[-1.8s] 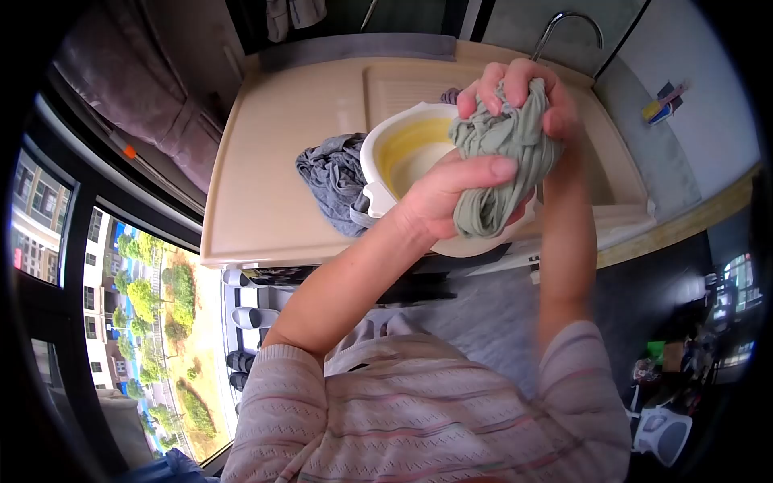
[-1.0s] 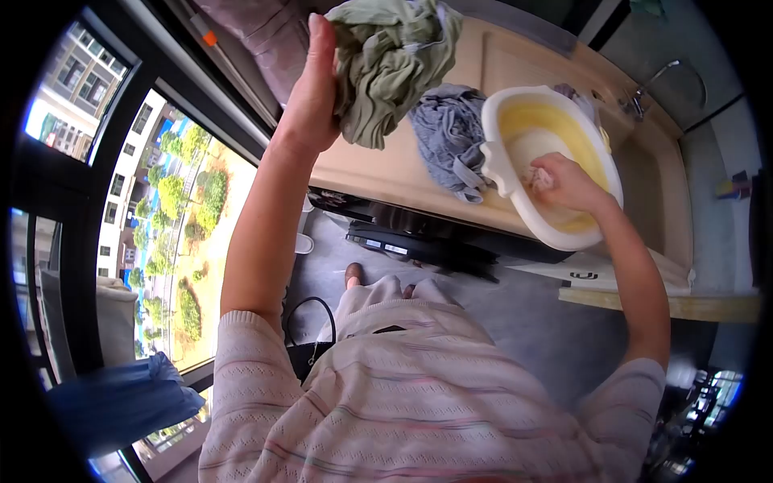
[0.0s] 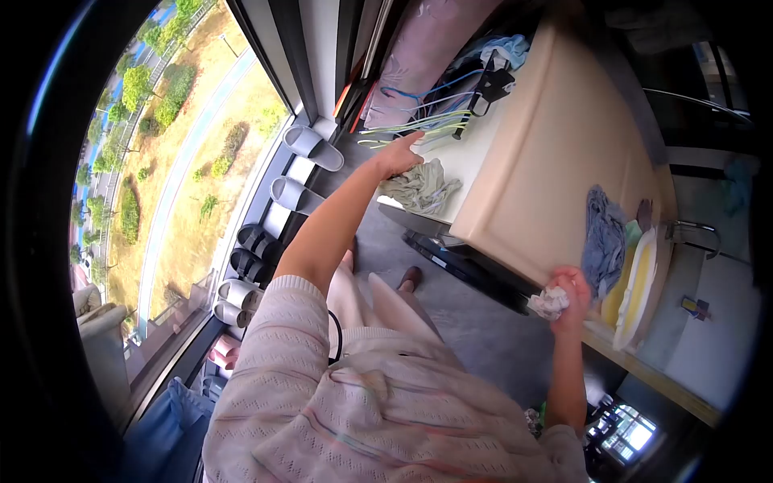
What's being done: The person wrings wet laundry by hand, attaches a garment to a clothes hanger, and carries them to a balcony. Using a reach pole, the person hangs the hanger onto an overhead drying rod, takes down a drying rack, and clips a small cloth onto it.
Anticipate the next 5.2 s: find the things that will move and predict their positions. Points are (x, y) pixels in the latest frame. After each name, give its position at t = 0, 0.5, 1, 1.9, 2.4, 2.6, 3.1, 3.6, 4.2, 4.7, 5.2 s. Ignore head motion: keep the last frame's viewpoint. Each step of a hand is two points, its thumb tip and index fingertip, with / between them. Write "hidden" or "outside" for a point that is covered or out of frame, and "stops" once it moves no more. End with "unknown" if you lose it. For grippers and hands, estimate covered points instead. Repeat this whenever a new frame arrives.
light green garment: (420, 187) (420, 180) (385, 199) (444, 374) (493, 399) (518, 387) (540, 418) (557, 421) (574, 422) (598, 409) (609, 400)
small white floral cloth: (548, 302) (547, 302) (544, 299) (459, 403) (466, 435) (479, 441) (499, 442) (539, 437) (577, 421) (597, 410) (604, 407)
light green clothes hanger: hidden (420, 130) (435, 140) (471, 376) (502, 406) (520, 407) (536, 420) (563, 415) (578, 421) (602, 409) (602, 415)
left hand: (422, 164)/(423, 141) (429, 158)/(424, 154) (418, 181)/(413, 174) (467, 367)/(462, 362) (508, 398)/(505, 394) (530, 387)/(526, 385) (546, 418)/(539, 424) (563, 418)/(559, 420) (576, 424)/(572, 423) (601, 408)/(598, 408) (612, 398)/(610, 400)
right hand: (562, 275)/(559, 273) (561, 277)/(558, 276) (556, 277)/(556, 273) (471, 395)/(469, 391) (483, 429)/(477, 426) (494, 436)/(491, 431) (507, 440)/(506, 435) (543, 440)/(545, 435) (578, 422)/(577, 418) (600, 409)/(599, 407) (603, 410)/(602, 408)

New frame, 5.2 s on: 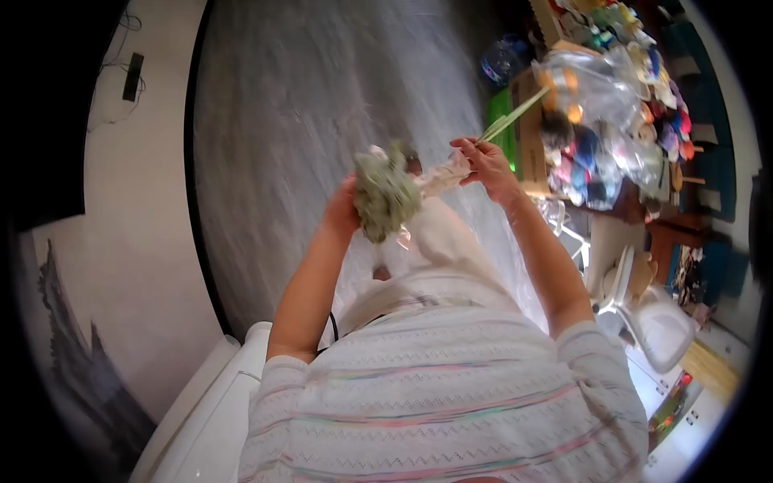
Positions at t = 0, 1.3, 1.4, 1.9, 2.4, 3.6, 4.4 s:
light green garment: (385, 193) outside outside hidden hidden hidden hidden
small white floral cloth: (442, 176) outside outside hidden hidden hidden hidden
light green clothes hanger: (498, 126) outside hidden hidden hidden hidden hidden
left hand: (366, 175)/(383, 166) outside outside unknown
right hand: (464, 141)/(452, 147) outside unknown

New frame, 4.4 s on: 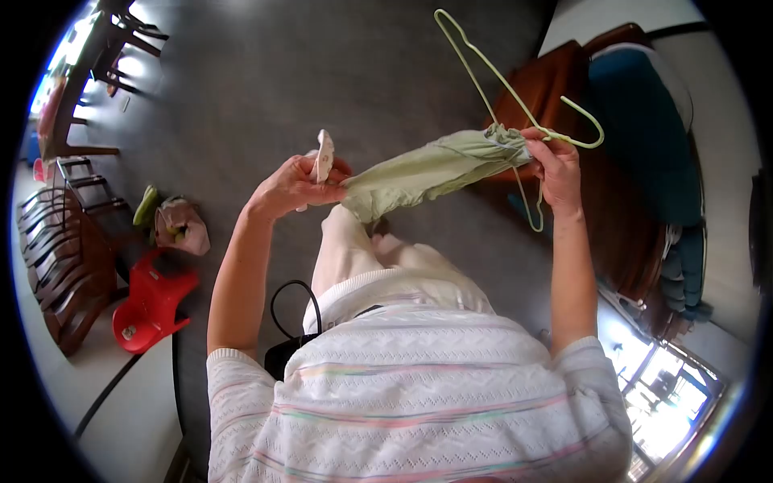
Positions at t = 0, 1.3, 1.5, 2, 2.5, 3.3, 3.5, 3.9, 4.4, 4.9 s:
light green garment: (432, 171) outside outside outside outside hidden hidden hidden hidden hidden
small white floral cloth: (321, 161) outside outside outside outside hidden hidden hidden hidden hidden
light green clothes hanger: (513, 121) outside outside outside outside hidden hidden hidden hidden hidden
left hand: (341, 195)/(345, 186) outside outside outside outside unknown
right hand: (531, 141)/(526, 133) outside outside outside outside unknown

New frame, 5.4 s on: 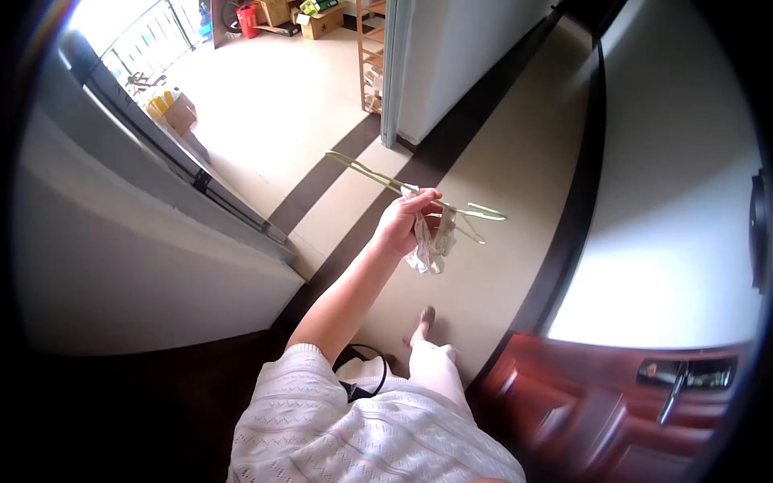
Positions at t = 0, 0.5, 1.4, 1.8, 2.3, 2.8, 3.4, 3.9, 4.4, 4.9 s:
light green garment: (443, 235) (361, 107) (258, 29) (246, 20) (236, 7) outside outside outside outside outside
small white floral cloth: (419, 242) (342, 115) (248, 37) (239, 22) (219, 19) (231, 7) (219, 15) (234, 8) (223, 2) (221, 4)
light green clothes hanger: (423, 199) (332, 93) (258, 16) (243, 15) outside outside outside outside outside outside
left hand: (430, 193)/(438, 196) (343, 87)/(352, 90) (248, 29)/(250, 27) (238, 17)/(238, 16) (227, 16)/(229, 15) (237, 6)/(236, 8) (223, 14)/(224, 15) (238, 6)/(238, 7) (228, 0)/(225, 4) (225, 4)/(222, 5)
right hand: (489, 435)/(493, 430) (434, 121)/(429, 98) (262, 9)/(263, 16) (241, 15)/(243, 17) outside outside outside outside outside outside

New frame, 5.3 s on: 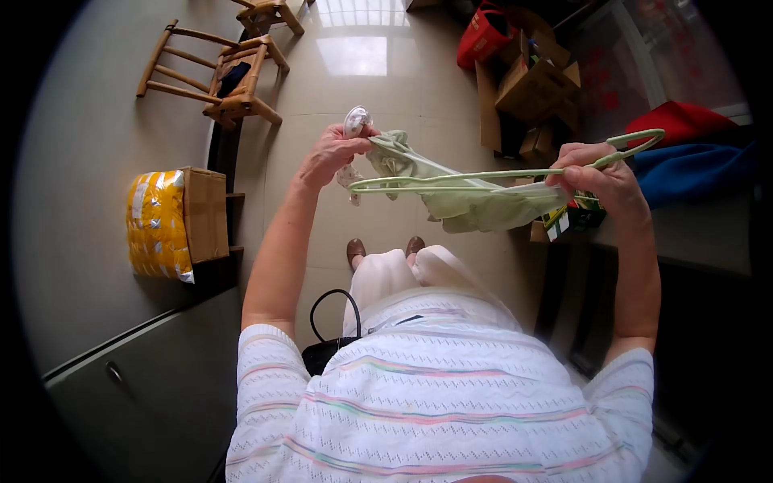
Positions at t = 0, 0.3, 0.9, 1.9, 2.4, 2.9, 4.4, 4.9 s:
light green garment: (471, 196) (446, 192) (453, 209) (448, 211) (442, 208) (425, 147) (437, 85) (391, 125)
small white floral cloth: (355, 130) (361, 115) (390, 151) (359, 141) (296, 133) (261, 87) (224, 83) (198, 113)
light green clothes hanger: (519, 179) (488, 167) (478, 182) (514, 205) (475, 194) (442, 110) (434, 33) (402, 68)
left hand: (371, 143)/(376, 139) (380, 130)/(378, 127) (394, 170)/(395, 160) (383, 182)/(377, 172) (316, 173)/(307, 165) (294, 113)/(283, 112) (267, 90)/(261, 88) (237, 120)/(230, 119)
right hand: (567, 168)/(551, 177) (521, 170)/(514, 181) (489, 185)/(484, 191) (510, 244)/(501, 235) (520, 208)/(522, 209) (551, 161)/(546, 150) (602, 81)/(593, 67) (562, 95)/(551, 88)

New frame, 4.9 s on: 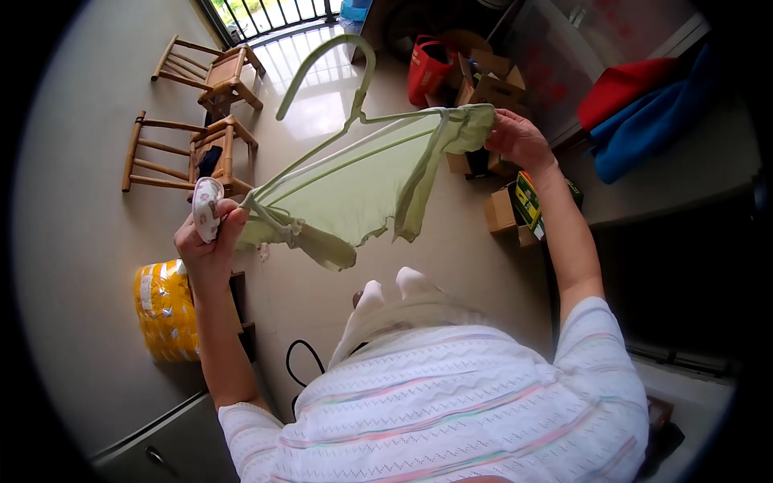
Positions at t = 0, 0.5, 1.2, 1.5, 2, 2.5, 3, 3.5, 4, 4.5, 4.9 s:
light green garment: (362, 187) (335, 194) (309, 192) (310, 191) (311, 212) (306, 206) (321, 221) (319, 205) (325, 207) (305, 210) (312, 193)
small white floral cloth: (207, 209) (197, 224) (209, 216) (214, 212) (207, 220) (236, 232) (254, 269) (256, 207) (243, 233) (226, 210) (251, 167)
light green clothes hanger: (359, 139) (341, 159) (324, 149) (334, 151) (334, 172) (337, 170) (347, 187) (361, 163) (362, 167) (330, 175) (318, 161)
left hand: (240, 210)/(234, 210) (227, 225)/(221, 227) (235, 216)/(228, 214) (242, 214)/(235, 212) (212, 206)/(223, 203) (230, 204)/(235, 205) (276, 248)/(280, 237) (276, 213)/(281, 210) (259, 221)/(261, 216) (251, 208)/(254, 204) (273, 163)/(269, 163)
right hand: (498, 113)/(487, 110) (480, 103)/(479, 105) (404, 126)/(409, 126) (386, 127)/(385, 104) (343, 138)/(346, 154) (366, 128)/(366, 145) (370, 138)/(372, 155) (411, 113)/(406, 135) (404, 124)/(401, 143) (349, 145)/(350, 161) (320, 154)/(320, 152)

